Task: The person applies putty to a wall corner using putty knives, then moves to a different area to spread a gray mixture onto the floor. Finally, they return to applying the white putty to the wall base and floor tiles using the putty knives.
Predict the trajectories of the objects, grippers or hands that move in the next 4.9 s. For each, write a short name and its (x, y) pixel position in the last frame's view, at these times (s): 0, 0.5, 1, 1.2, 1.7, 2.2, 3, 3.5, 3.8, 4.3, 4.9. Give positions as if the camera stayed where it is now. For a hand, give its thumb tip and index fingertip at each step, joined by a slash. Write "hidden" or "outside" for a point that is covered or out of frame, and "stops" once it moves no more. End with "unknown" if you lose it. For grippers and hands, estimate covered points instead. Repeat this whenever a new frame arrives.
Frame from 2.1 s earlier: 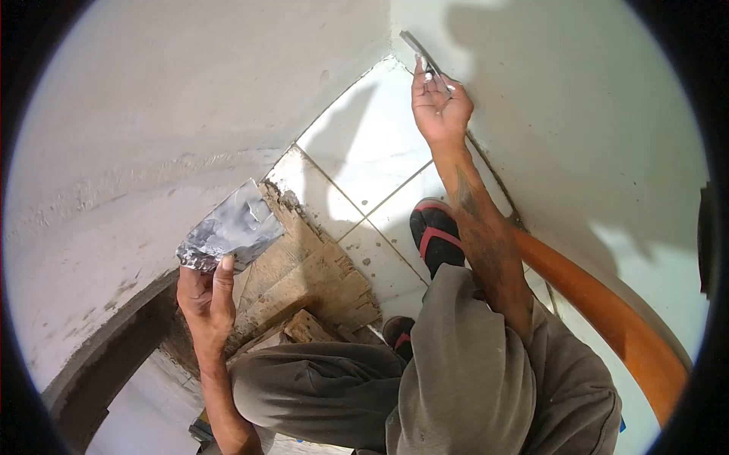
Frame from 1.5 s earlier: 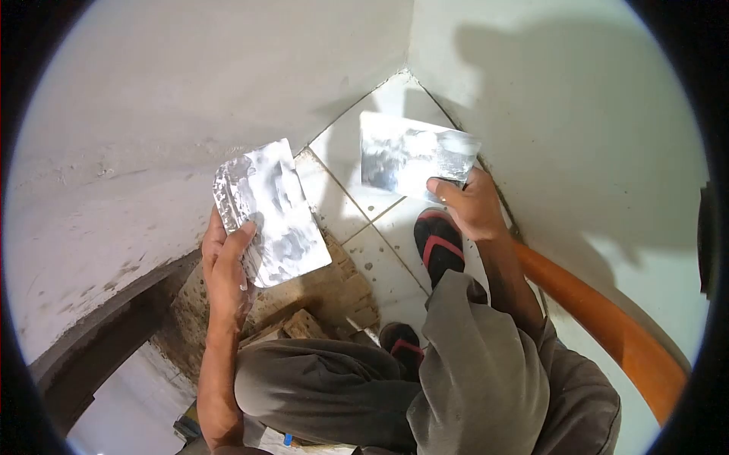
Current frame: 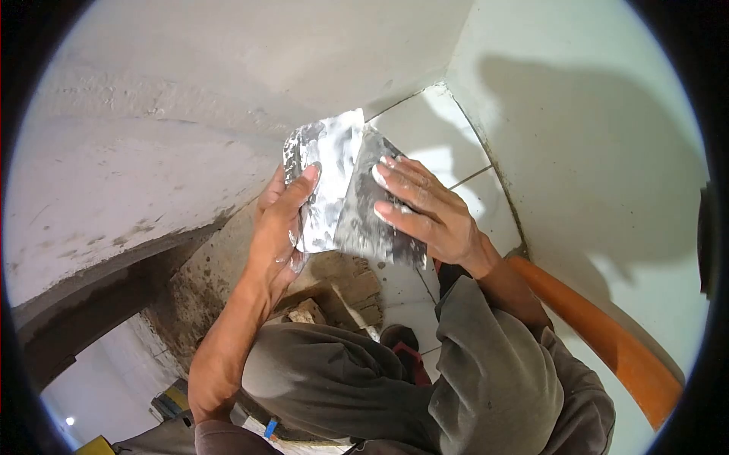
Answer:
large metal putty blade with crusted grip: (323, 177) (293, 158) (280, 140) (292, 134) (315, 129) (343, 139) (324, 174) (322, 182) stops
small metal putty blade with dark grip: (382, 202) (420, 173) (389, 198) (383, 189) (380, 184) (382, 176) (432, 111) (432, 99) (430, 96) (427, 89) (432, 103)
left hand: (315, 167)/(323, 153) (272, 160)/(269, 135) (277, 165)/(258, 137) (295, 167)/(273, 148) (318, 165)/(295, 150) (333, 173)/(322, 139) (311, 175)/(303, 179) (309, 178)/(290, 176) (310, 180)/(291, 176) (309, 179)/(304, 181) (309, 179)/(303, 184)
right hand: (399, 220)/(380, 205) (437, 194)/(428, 181) (403, 218)/(395, 183) (391, 208)/(385, 181) (389, 200)/(384, 168) (389, 181)/(380, 164) (440, 113)/(433, 116) (439, 98)/(432, 103) (436, 93)/(432, 95) (430, 82)/(427, 80) (435, 104)/(433, 103)

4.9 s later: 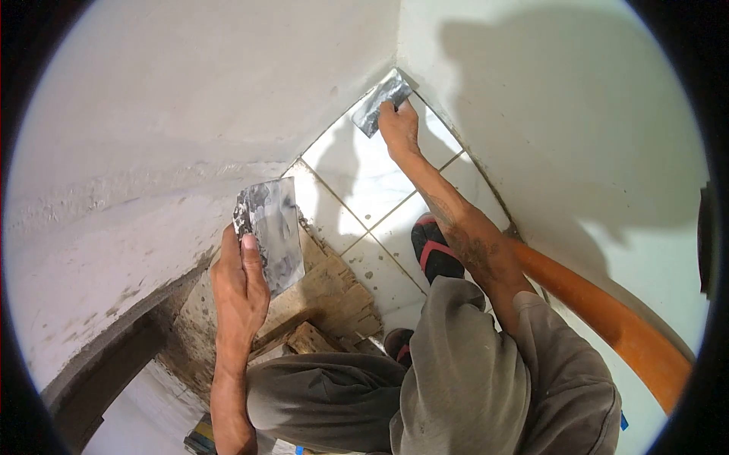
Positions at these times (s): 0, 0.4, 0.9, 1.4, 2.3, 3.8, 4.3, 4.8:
small metal putty blade with dark grip: (383, 102) (381, 100) (374, 92) (376, 104) (378, 92) (365, 105) (370, 110) (365, 97)
right hand: (386, 103)/(384, 102) (385, 97)/(384, 95) (375, 85)/(372, 83) (381, 103)/(379, 105) (382, 98)/(382, 94) (367, 99)/(365, 101) (374, 106)/(375, 110) (369, 88)/(365, 87)

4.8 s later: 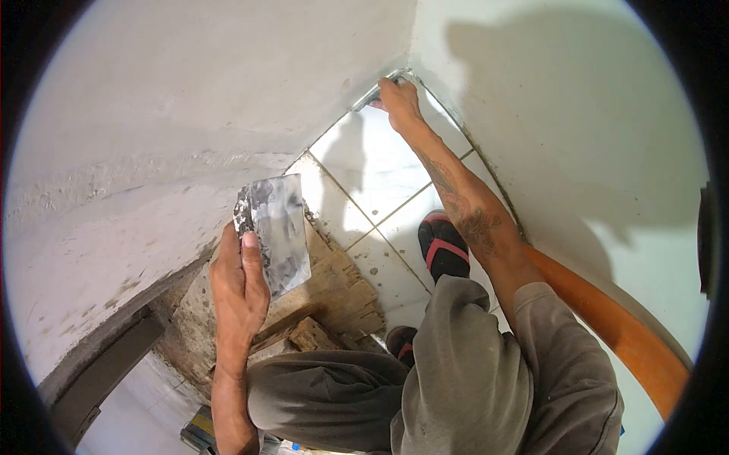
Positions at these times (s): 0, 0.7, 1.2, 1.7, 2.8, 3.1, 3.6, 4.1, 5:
small metal putty blade with dark grip: (376, 91) (381, 114) (353, 110) (375, 119) (396, 103) (390, 102) (377, 85) (400, 102) (399, 89)
right hand: (380, 82)/(376, 80) (387, 110)/(386, 112) (358, 97)/(355, 101) (383, 116)/(377, 115) (410, 95)/(402, 92) (399, 96)/(391, 93) (385, 71)/(381, 73) (411, 93)/(404, 90) (421, 86)/(416, 86)

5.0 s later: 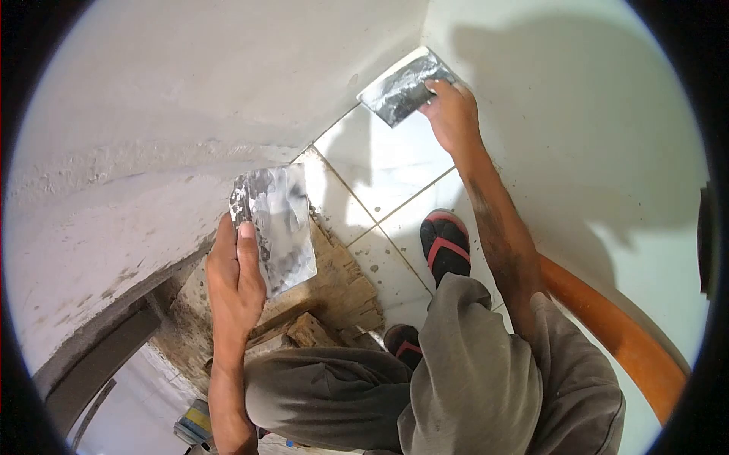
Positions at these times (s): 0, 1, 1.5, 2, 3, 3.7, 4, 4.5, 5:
large metal putty blade with crusted grip: (273, 226) (285, 221) (265, 228) (253, 204) (305, 192) (295, 235) (308, 231) (316, 220) (314, 225)
small metal putty blade with dark grip: (407, 86) (331, 239) (370, 202) (336, 237) (350, 206) (423, 167) (440, 144) (445, 127) (454, 108)
left hand: (248, 223)/(251, 218) (273, 218)/(286, 203) (233, 222)/(235, 200) (243, 226)/(238, 213) (298, 231)/(278, 200) (284, 237)/(269, 224) (295, 233)/(285, 215) (305, 218)/(290, 206) (299, 221)/(289, 208)
right hand: (429, 84)/(424, 84) (343, 264)/(305, 263) (397, 220)/(371, 196) (354, 240)/(342, 211) (355, 195)/(344, 179) (442, 165)/(438, 159) (457, 156)/(450, 153) (454, 140)/(446, 136) (468, 124)/(463, 117)

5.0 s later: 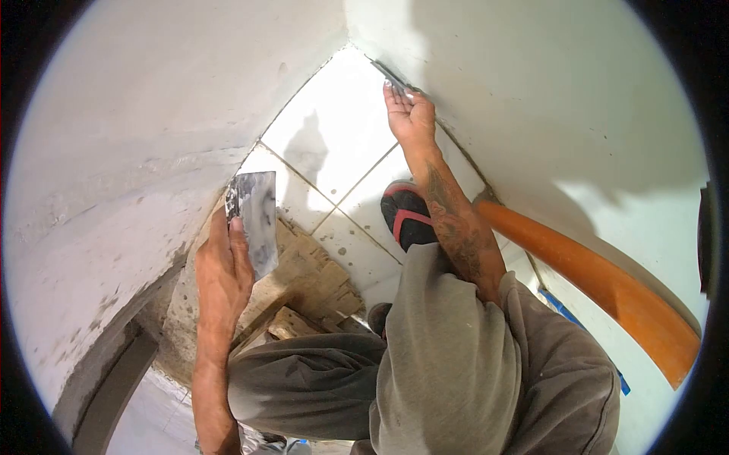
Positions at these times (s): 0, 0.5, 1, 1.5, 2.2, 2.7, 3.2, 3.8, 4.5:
large metal putty blade with crusted grip: (253, 222) (245, 229) (251, 222) (244, 226) (210, 217) outside hidden outside outside
small metal putty blade with dark grip: (394, 78) (389, 77) (397, 89) (409, 70) (335, 175) outside hidden hidden outside
left hand: (236, 221)/(229, 211) (229, 227)/(222, 213) (233, 221)/(227, 213) (227, 226)/(223, 219) (178, 220)/(197, 216) unknown
right hand: (411, 92)/(406, 85) (411, 98)/(402, 88) (410, 103)/(406, 94) (434, 83)/(424, 68) (356, 182)/(355, 182) outside/(480, 442) unknown

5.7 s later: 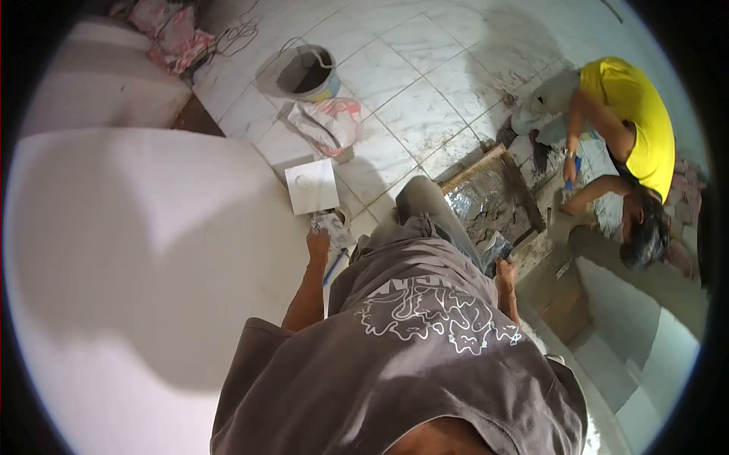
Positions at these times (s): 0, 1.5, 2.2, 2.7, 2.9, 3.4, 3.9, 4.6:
large metal putty blade with crusted grip: (331, 230) (406, 257) (472, 195) (488, 186) (490, 193) (492, 177) (489, 186) (489, 176)
small metal putty blade with dark grip: (493, 253) (357, 59) (273, 121) (292, 138) (288, 164) hidden hidden (301, 136)
left hand: (325, 227)/(324, 226) (404, 263)/(409, 264) (475, 202)/(483, 201) (493, 189)/(499, 188) (496, 198)/(501, 196) (499, 180)/(503, 179) (495, 189)/(499, 187) (493, 181)/(498, 180)
right hand: (499, 256)/(497, 253) (357, 54)/(348, 57) (267, 119)/(266, 124) (297, 145)/(295, 146) (300, 169)/(299, 170) (305, 186)/(305, 186) (302, 174)/(302, 173) (294, 132)/(296, 132)

